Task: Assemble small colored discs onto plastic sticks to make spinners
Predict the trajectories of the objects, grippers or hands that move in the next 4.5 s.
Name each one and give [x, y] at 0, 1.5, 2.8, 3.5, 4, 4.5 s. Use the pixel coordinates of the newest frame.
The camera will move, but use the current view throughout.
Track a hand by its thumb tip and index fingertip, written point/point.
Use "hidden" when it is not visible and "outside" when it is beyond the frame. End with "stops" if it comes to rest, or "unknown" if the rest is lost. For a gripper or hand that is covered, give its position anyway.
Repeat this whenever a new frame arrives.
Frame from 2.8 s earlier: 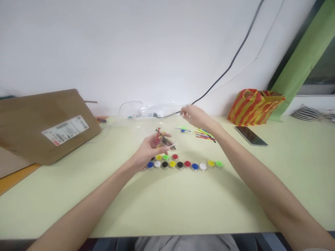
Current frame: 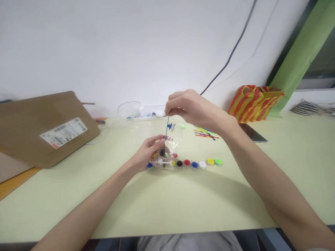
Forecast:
clear plastic bag of spinners: [162, 150] [163, 152] [168, 147] [167, 151] [166, 144] [160, 126]
black spinner: [163, 152] [160, 157] [168, 151] [167, 153] [169, 149] [163, 138]
blue spinner: hidden hidden [172, 143] [172, 147] [170, 138] [163, 127]
left hand: [167, 140]/[170, 142] [163, 149]/[171, 144] [167, 144]/[175, 143] [165, 140]/[176, 140] [169, 149]/[174, 134] [171, 145]/[169, 136]

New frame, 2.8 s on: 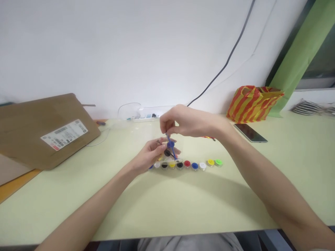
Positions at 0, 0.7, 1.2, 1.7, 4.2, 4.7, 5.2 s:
clear plastic bag of spinners: [167, 149] [167, 152] [166, 146] [159, 127] [163, 137] [164, 139] [166, 142]
black spinner: [167, 152] [167, 155] [169, 151] [162, 139] [164, 145] [165, 147] [167, 149]
blue spinner: [171, 145] [171, 149] [170, 140] [163, 129] [167, 139] [170, 139] [172, 142]
green spinner: [181, 128] [181, 128] [181, 128] [181, 128] [154, 226] [150, 142] [170, 114]
left hand: [167, 145]/[175, 144] [165, 141]/[176, 141] [169, 151]/[173, 135] [170, 147]/[169, 138] [170, 149]/[168, 143] [172, 151]/[170, 143] [175, 154]/[174, 143]
right hand: [175, 132]/[169, 136] [173, 136]/[172, 142] [168, 125]/[168, 131] [183, 102]/[171, 96] [168, 228]/[162, 220] [153, 153]/[149, 148] [166, 120]/[169, 109]

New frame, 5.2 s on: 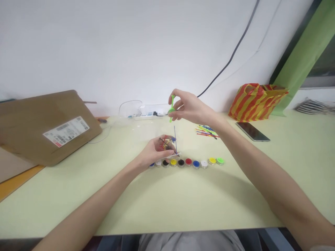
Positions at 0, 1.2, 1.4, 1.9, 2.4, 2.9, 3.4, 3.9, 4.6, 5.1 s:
clear plastic bag of spinners: [167, 139] [172, 140] [172, 141] [170, 137] [171, 132] [221, 110] [244, 131] [240, 133] stops
black spinner: [169, 146] [169, 147] [170, 148] [169, 145] [172, 142] [204, 124] hidden hidden hidden hidden
blue spinner: [174, 139] [175, 139] [175, 139] [171, 136] [171, 133] [209, 114] hidden hidden hidden hidden
green spinner: [172, 111] [165, 134] [161, 138] [157, 137] [158, 135] [193, 117] hidden hidden hidden hidden
left hand: [177, 151]/[175, 140] [177, 153]/[175, 137] [177, 153]/[176, 143] [174, 147]/[171, 134] [172, 142]/[172, 134] [170, 137]/[170, 127] [169, 135]/[169, 127] [161, 129]/[162, 122] [151, 133]/[159, 132] [168, 147]/[178, 145]
right hand: [168, 117]/[171, 106] [168, 126]/[168, 128] [166, 129]/[163, 131] [162, 117]/[166, 121] [168, 113]/[163, 101] [206, 107]/[206, 104] [235, 119]/[236, 122] [235, 121]/[230, 113] [218, 134]/[215, 136] [214, 145]/[212, 146]

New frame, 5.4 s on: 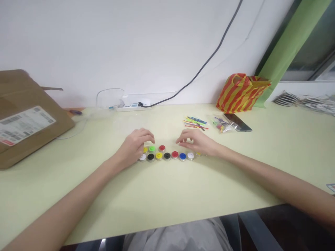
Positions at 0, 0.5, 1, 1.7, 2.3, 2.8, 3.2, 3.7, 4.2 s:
red disc: [162, 148] [168, 143] [165, 136] [159, 140] [151, 137] [150, 138] [151, 137] stops
red plastic stick: hidden hidden hidden hidden [216, 121] [216, 121] [197, 124] [159, 125] [146, 136]
left hand: [143, 145]/[154, 146] [149, 141]/[158, 144] [158, 139]/[157, 131] [148, 135]/[155, 131] [153, 140]/[154, 135] [155, 142]/[151, 141] [154, 140]/[155, 137] [148, 138]/[154, 136] [151, 139]/[154, 142]
right hand: [179, 144]/[176, 145] [167, 144]/[172, 144] [165, 137]/[169, 136] [161, 145]/[161, 146] [171, 128]/[170, 128] [200, 129]/[199, 126] [200, 126]/[200, 126] [160, 130]/[163, 130] [151, 138]/[152, 135]

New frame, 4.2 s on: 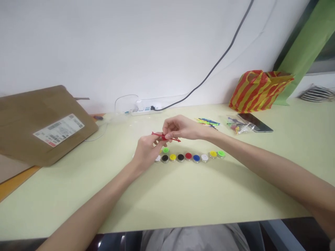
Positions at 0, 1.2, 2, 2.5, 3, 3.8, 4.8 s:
red disc: [163, 137] [162, 136] hidden hidden [188, 125] [188, 125] hidden
red plastic stick: [166, 137] [144, 140] [185, 125] [187, 124] stops
green disc: [165, 150] [165, 150] [165, 150] [165, 150] [167, 147] [163, 140] [167, 140]
green plastic stick: hidden hidden hidden hidden [202, 119] [204, 119] [169, 138]
left hand: [165, 140]/[168, 143] [163, 140]/[166, 142] [160, 137]/[167, 136] [169, 148]/[167, 149] [167, 146]/[165, 149] [165, 142]/[164, 140] [176, 145]/[171, 142]
right hand: [166, 139]/[167, 137] [165, 135]/[167, 138] [188, 126]/[190, 127] [188, 126]/[189, 126] [205, 119]/[202, 119] [212, 122]/[209, 121] [171, 140]/[169, 143]

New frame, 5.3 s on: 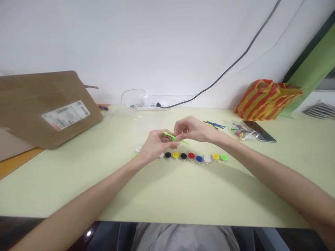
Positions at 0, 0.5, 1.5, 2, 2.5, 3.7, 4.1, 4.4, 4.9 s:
green disc: [173, 139] [171, 134] [193, 130] [193, 129] [195, 128] stops
green plastic stick: [176, 138] [171, 133] [192, 130] [193, 129] stops
yellow disc: hidden hidden hidden hidden hidden [165, 138] [170, 134] [170, 135] [169, 130]
left hand: [181, 144]/[177, 141] [177, 140]/[173, 138] [170, 137]/[175, 127] [171, 138]/[176, 128] [169, 137]/[174, 132] [165, 141]/[166, 140] [170, 136]/[171, 135] [171, 138]/[170, 136] [170, 132]/[174, 131]
right hand: [176, 141]/[177, 139] [175, 135]/[175, 137] [196, 130]/[192, 130] [196, 129]/[193, 129] [193, 119]/[186, 117] [220, 129]/[219, 128] [219, 121]/[215, 120] [212, 121]/[209, 122] [203, 126]/[205, 126]

